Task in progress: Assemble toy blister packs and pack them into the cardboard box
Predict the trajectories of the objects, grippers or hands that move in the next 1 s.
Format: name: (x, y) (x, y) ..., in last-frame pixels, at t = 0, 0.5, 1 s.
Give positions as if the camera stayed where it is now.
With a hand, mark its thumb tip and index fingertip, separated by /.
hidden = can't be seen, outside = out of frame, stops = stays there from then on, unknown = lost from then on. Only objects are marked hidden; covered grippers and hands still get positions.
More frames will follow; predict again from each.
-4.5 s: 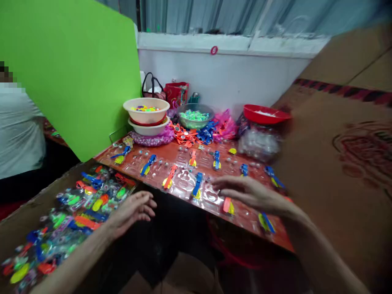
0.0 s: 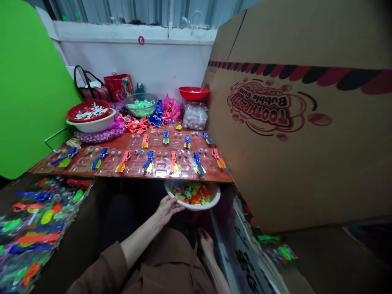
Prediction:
left hand: (178, 196)/(176, 197) (184, 192)/(182, 190) (175, 194)/(173, 192)
right hand: (198, 228)/(196, 229) (190, 223)/(190, 226) (189, 223)/(189, 226)

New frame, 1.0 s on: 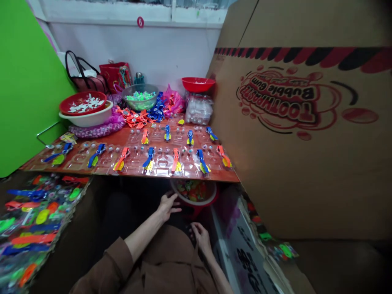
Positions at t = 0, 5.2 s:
right hand: (191, 223)/(190, 226) (148, 123)/(150, 123)

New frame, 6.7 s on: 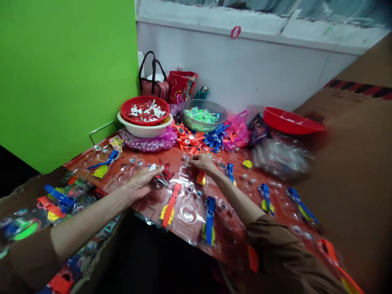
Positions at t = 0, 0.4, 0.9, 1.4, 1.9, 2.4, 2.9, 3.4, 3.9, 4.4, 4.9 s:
bunch of red and white flat toy pieces: (161, 173) (169, 175) (185, 189) (190, 186) (191, 182) (208, 188) (217, 194) (227, 194) (235, 204) (235, 217) (234, 215)
white T-shaped toy piece: hidden hidden (196, 156) (208, 163) (217, 168) stops
white T-shaped toy piece: hidden hidden hidden hidden hidden (227, 181) (275, 171) (251, 182) (251, 186) stops
white T-shaped toy piece: hidden hidden hidden hidden hidden hidden hidden hidden hidden (271, 173) (299, 185)
left hand: (169, 167)/(161, 169) (176, 169)/(170, 171) (195, 182)/(190, 181) (200, 180)/(194, 180) (199, 176)/(194, 176) (221, 183)/(215, 180) (229, 190)/(222, 187) (237, 190)/(232, 185) (250, 201)/(241, 192) (249, 211)/(243, 202) (242, 208)/(241, 202)
right hand: (192, 164)/(192, 165) (184, 157)/(185, 161) (198, 155)/(198, 154) (221, 163)/(222, 163) (215, 159)/(216, 161) (229, 182)/(225, 185) (274, 173)/(271, 172) (257, 188)/(250, 188) (257, 179)/(251, 178) (274, 176)/(273, 176) (304, 193)/(295, 190)

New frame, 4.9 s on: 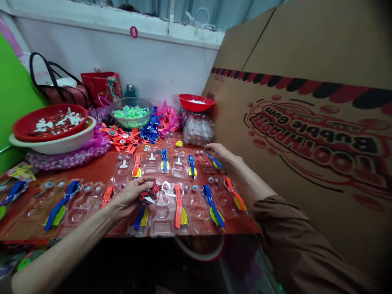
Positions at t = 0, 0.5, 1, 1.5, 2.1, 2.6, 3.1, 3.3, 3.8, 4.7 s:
bunch of red and white flat toy pieces: (150, 193) (152, 189) (149, 183) (148, 206) (163, 217) (165, 217) (170, 221) (178, 222) (170, 217) (144, 223)
white T-shaped toy piece: (205, 149) (200, 159) stops
white T-shaped toy piece: hidden hidden hidden (153, 198) (196, 190) (223, 185) (215, 189) (215, 191) (214, 197) (214, 197)
white T-shaped toy piece: hidden hidden hidden hidden hidden hidden hidden hidden (178, 205) (188, 194)
left hand: (154, 184)/(156, 180) (157, 181)/(157, 177) (154, 174)/(151, 173) (153, 193)/(149, 189) (172, 204)/(169, 204) (172, 209)/(168, 208) (177, 215)/(174, 213) (183, 217)/(181, 215) (173, 208)/(173, 205) (150, 206)/(148, 205)
right hand: (206, 154)/(203, 154) (205, 153)/(201, 153) (170, 183)/(167, 181) (156, 196)/(156, 193) (168, 204)/(169, 201) (222, 186)/(221, 188) (215, 190)/(212, 191) (201, 198)/(197, 196) (176, 207)/(176, 205) (188, 198)/(185, 200)

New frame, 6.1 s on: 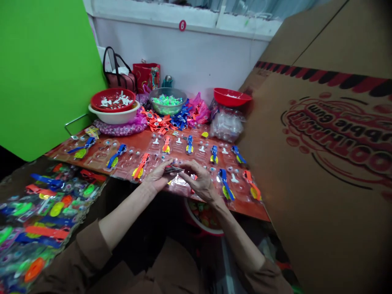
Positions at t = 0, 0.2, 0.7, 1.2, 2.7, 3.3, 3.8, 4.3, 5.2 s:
bunch of red and white flat toy pieces: (172, 171) (170, 167) (171, 160) (168, 156) (148, 157) (151, 159) (136, 160) (138, 164) (133, 175)
white T-shaped toy piece: hidden hidden (174, 156) (176, 162) (180, 172) hidden hidden hidden (180, 173)
left hand: (174, 160)/(172, 160) (171, 158)/(170, 158) (171, 154)/(168, 153) (166, 152)/(164, 151) (147, 154)/(146, 152) (154, 153)/(151, 154) (135, 155)/(133, 154) (136, 159)/(134, 157) (136, 170)/(134, 169)
right hand: (180, 172)/(178, 167) (177, 166)/(176, 166) (175, 155)/(175, 158) (176, 161)/(175, 163) (183, 167)/(184, 169) (153, 164)/(150, 167) (159, 156)/(160, 156) (153, 156)/(152, 157) (140, 180)/(132, 182)

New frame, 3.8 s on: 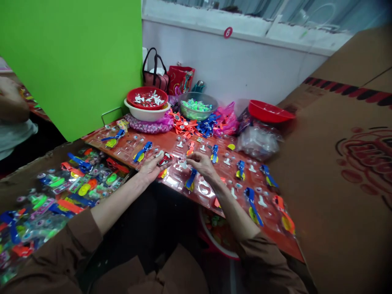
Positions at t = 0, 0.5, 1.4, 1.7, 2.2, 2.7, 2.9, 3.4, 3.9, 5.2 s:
bunch of red and white flat toy pieces: (164, 159) (166, 163) (160, 174) (161, 175) (156, 176) (148, 183) (148, 186) (137, 187) (137, 185) (133, 181)
white T-shaped toy piece: hidden hidden hidden hidden (162, 160) (152, 173) (159, 171) (152, 159) stops
left hand: (164, 155)/(162, 153) (165, 158)/(163, 156) (163, 169)/(162, 168) (163, 170)/(163, 170) (153, 172)/(155, 171) (153, 180)/(152, 177) (152, 183)/(151, 181) (142, 182)/(140, 181) (143, 180)/(141, 178) (136, 173)/(135, 174)
right hand: (187, 160)/(187, 160) (182, 159)/(180, 160) (166, 181)/(158, 181) (168, 183)/(159, 183) (164, 158)/(167, 160) (153, 171)/(157, 171) (160, 169)/(163, 168) (156, 155)/(156, 155) (158, 154)/(156, 155) (141, 149)/(143, 151)

